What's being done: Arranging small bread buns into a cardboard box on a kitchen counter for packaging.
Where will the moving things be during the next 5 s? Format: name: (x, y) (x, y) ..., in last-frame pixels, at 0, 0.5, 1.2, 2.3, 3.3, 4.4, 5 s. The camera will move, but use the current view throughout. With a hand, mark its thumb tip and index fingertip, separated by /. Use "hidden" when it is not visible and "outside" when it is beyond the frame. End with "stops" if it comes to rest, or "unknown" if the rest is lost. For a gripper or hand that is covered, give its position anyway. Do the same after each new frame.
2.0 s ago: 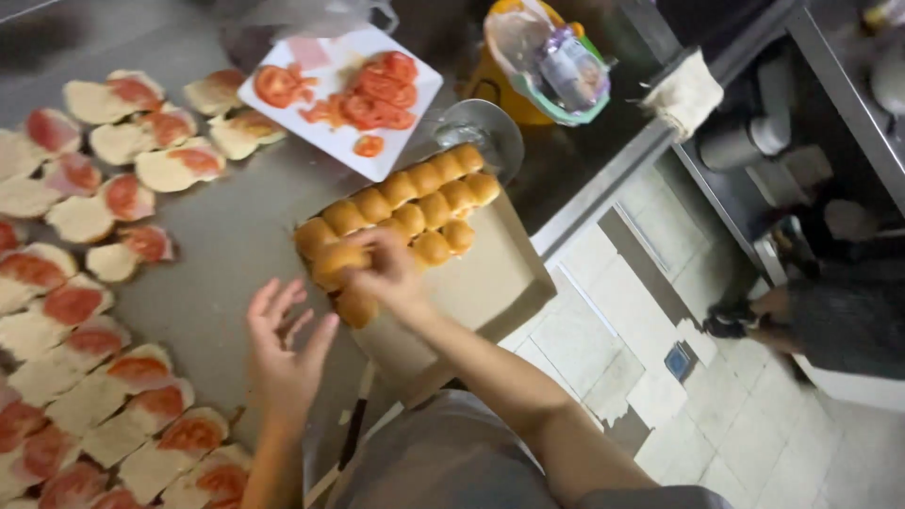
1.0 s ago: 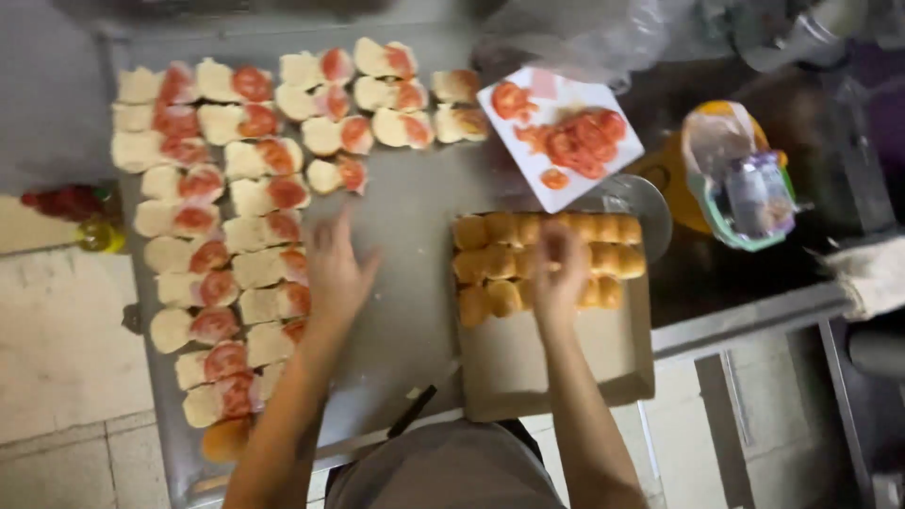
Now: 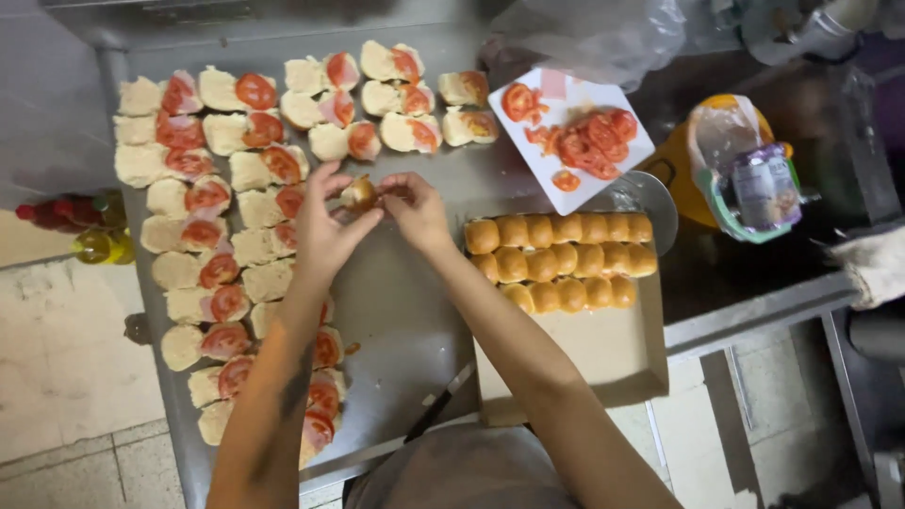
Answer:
small ham and tomato bun: (359, 194) (570, 313) (638, 290) (639, 278) stops
small ham and tomato bun: (345, 141) (345, 141) (345, 141) (345, 141) (355, 146) (485, 331) (487, 338)
left hand: (381, 216)/(336, 163) (575, 335)/(555, 305) (570, 427)/(569, 391) (513, 347)/(510, 327) (337, 164)/(343, 129) (474, 384)/(461, 338) (337, 496)/(310, 482)
right hand: (387, 197)/(382, 184) (577, 329)/(590, 305) (658, 298)/(659, 297) (632, 296)/(660, 267) (365, 153)/(380, 145) (490, 336)/(509, 335) (385, 413)/(383, 405)

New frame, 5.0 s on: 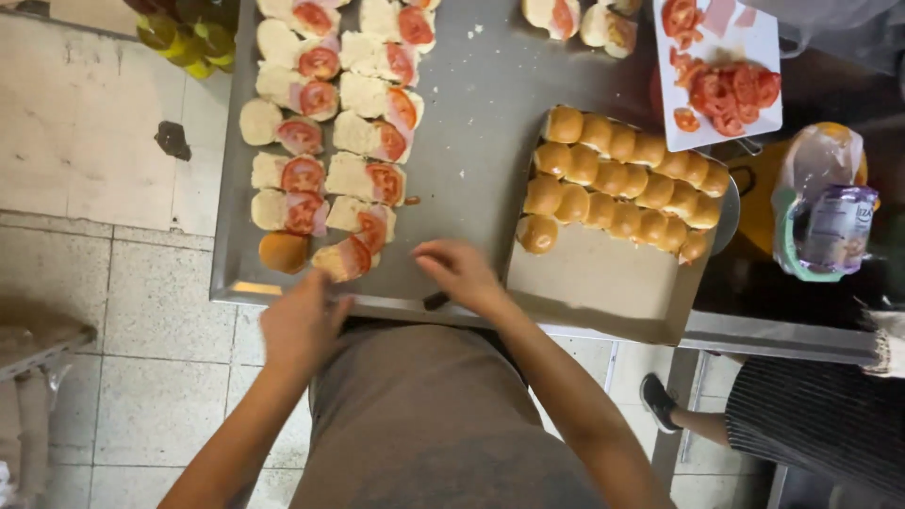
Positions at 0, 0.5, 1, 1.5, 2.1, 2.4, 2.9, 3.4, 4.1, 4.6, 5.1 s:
small ham and tomato bun: (344, 259) (337, 265) (342, 272) (340, 290) (384, 265) (494, 277) (570, 284) (563, 243) stops
left hand: (353, 308)/(332, 286) (327, 301)/(309, 287) (328, 299)/(318, 300) (325, 265)/(322, 216) (367, 243)/(374, 233) (503, 294)/(522, 263) (557, 307)/(588, 273) (530, 297)/(532, 243) (330, 251)/(321, 215) (335, 248)/(338, 226) (364, 240)/(342, 218)
right hand: (422, 255)/(421, 249) (376, 271)/(377, 263) (371, 278)/(376, 264) (357, 292)/(360, 278) (421, 271)/(418, 256) (495, 263)/(496, 251) (554, 292)/(573, 266) (577, 250)/(581, 243) (398, 251)/(418, 240) (382, 226)/(393, 225) (390, 235)/(388, 231)

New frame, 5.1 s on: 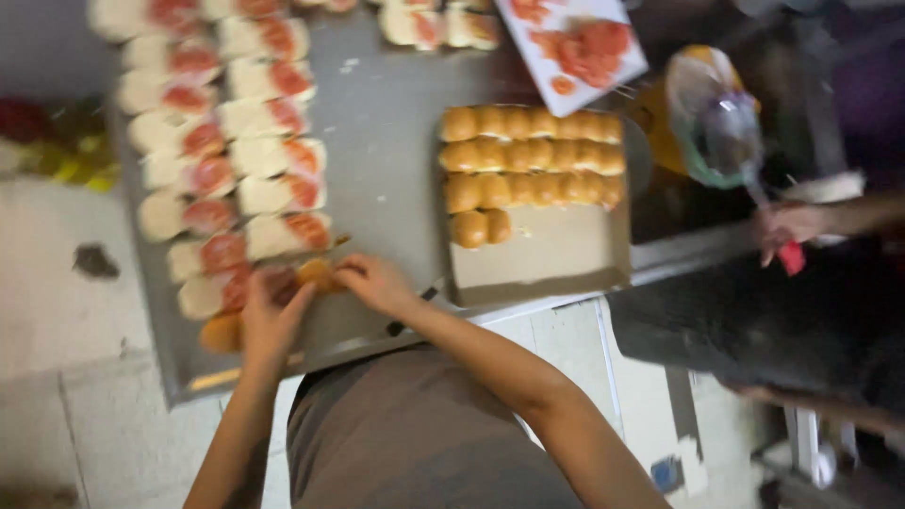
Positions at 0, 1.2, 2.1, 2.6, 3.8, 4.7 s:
small ham and tomato bun: (320, 274) (526, 219) stops
small ham and tomato bun: (288, 233) (288, 233) (300, 238) (368, 235) (557, 215) (555, 220)
left hand: (311, 284)/(283, 271) (378, 270)/(359, 224) (281, 243)/(257, 218) (350, 242)/(325, 216) (443, 236)/(412, 194) (276, 196)/(252, 178)
right hand: (335, 271)/(333, 269) (501, 217)/(520, 207) (320, 237)/(323, 223) (399, 227)/(389, 226) (566, 218)/(582, 201) (317, 204)/(322, 198)

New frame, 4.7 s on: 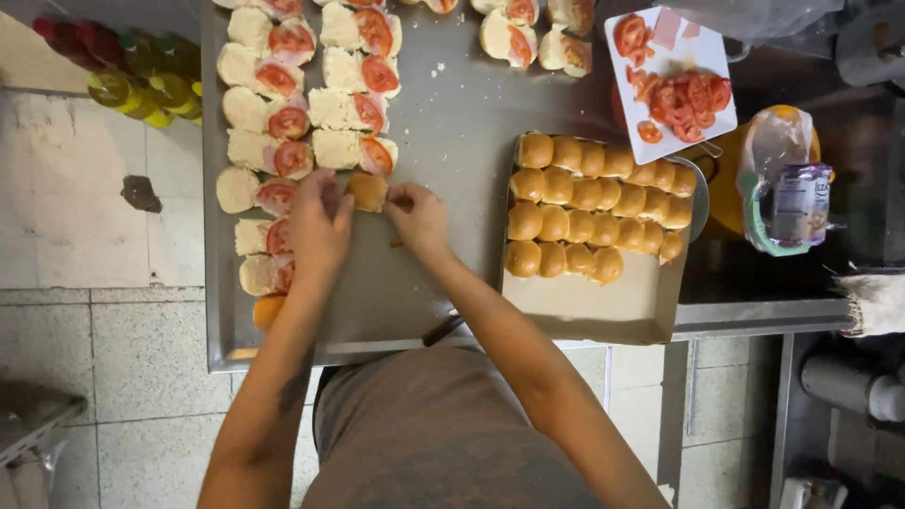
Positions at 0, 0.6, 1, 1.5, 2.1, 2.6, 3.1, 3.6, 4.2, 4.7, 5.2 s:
small ham and tomato bun: (366, 192) (478, 266) (640, 269) (633, 264) stops
small ham and tomato bun: (355, 151) (355, 151) (355, 151) (355, 151) (362, 153) (389, 173) (684, 275) (647, 267) stops
small ham and tomato bun: (348, 110) (348, 110) (348, 110) (348, 110) (348, 110) (348, 110) (348, 110) (348, 110) (348, 110) (350, 111) (376, 144)
left hand: (349, 195)/(330, 174) (467, 275)/(456, 240) (533, 284)/(514, 245) (396, 231)/(368, 193) (342, 176)/(341, 127) (382, 195)/(351, 161) (537, 259)/(505, 211) (531, 258)/(507, 216) (331, 135)/(317, 68) (356, 104)/(339, 56) (397, 160)/(367, 114)
right hand: (381, 205)/(386, 200) (491, 276)/(505, 248) (645, 270)/(648, 272) (611, 242)/(628, 228) (393, 162)/(398, 152) (396, 191)/(414, 179) (691, 287)/(695, 290) (650, 280)/(651, 282) (400, 133)/(399, 121) (377, 118)/(375, 106) (405, 140)/(405, 141)

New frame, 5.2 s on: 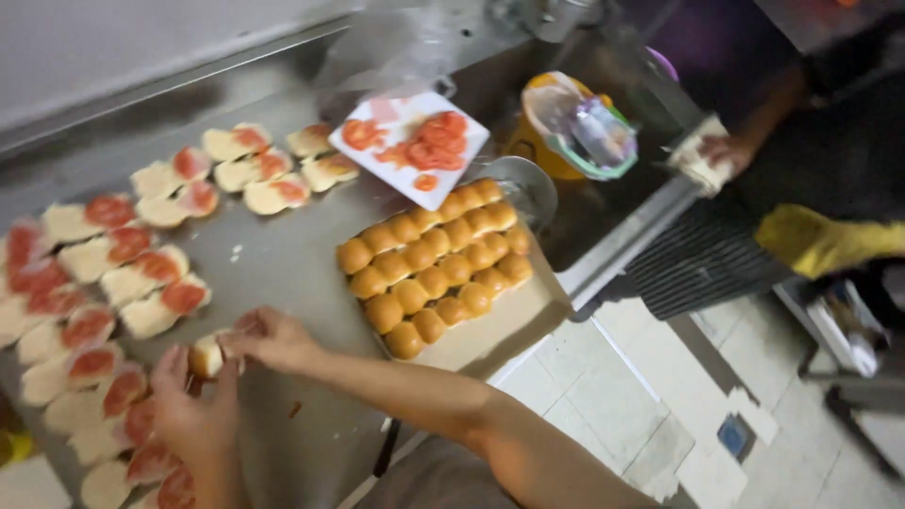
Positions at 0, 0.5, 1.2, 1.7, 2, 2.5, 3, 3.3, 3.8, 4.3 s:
small ham and tomato bun: (209, 355) (484, 297) (558, 256) (546, 256) (535, 258) hidden hidden hidden (534, 266) (534, 266)
left hand: (228, 359)/(172, 348) (481, 345)/(455, 298) (543, 283)/(542, 246) (529, 274)/(532, 262) (511, 284)/(525, 263) (547, 271)/(553, 257) (544, 265)/(542, 265) (537, 293)/(549, 261) (399, 320)/(367, 319) (276, 461)/(228, 454)
right hand: (223, 339)/(239, 330) (496, 307)/(507, 289) (563, 265)/(577, 255) (559, 259)/(558, 252) (546, 263)/(547, 253) (532, 242)/(532, 240) (537, 242)/(539, 244) (540, 233)/(539, 228) (533, 231)/(529, 231) (462, 282)/(453, 274)

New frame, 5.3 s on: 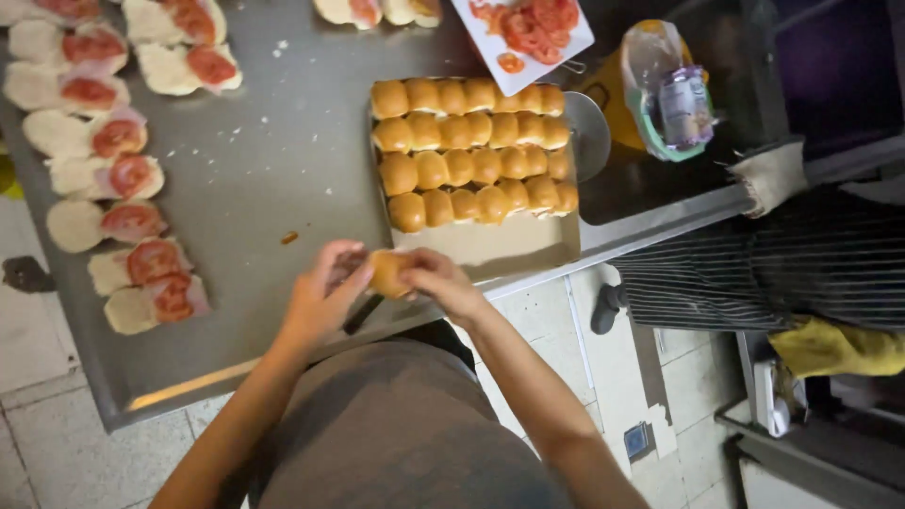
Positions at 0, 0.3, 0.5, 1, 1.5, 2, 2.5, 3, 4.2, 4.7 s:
small golden bun: (390, 273) (417, 246) stops
small ham and tomato bun: (156, 303) (156, 303) (156, 303) (156, 303) (184, 309) (336, 281) (427, 274) (428, 276) (409, 287) (409, 287)
small ham and tomato bun: (139, 266) (139, 266) (139, 266) (139, 266) (139, 266) (139, 266) (139, 266) (139, 266) (154, 264) (176, 265)
left hand: (371, 268)/(359, 248) (401, 253)/(380, 223) (401, 256)/(384, 225) (327, 291)/(299, 252) (125, 341)/(97, 333) (301, 303)/(295, 288) (412, 269)/(398, 239) (423, 286)/(400, 245) (105, 308)/(78, 288) (142, 279)/(112, 261)
right hand: (397, 275)/(395, 264) (429, 255)/(435, 248) (418, 263)/(428, 255) (410, 257)/(430, 235) (218, 302)/(218, 288) (340, 294)/(354, 264) (431, 270)/(432, 263) (431, 279)/(443, 250) (177, 253)/(169, 244) (186, 253)/(189, 245)

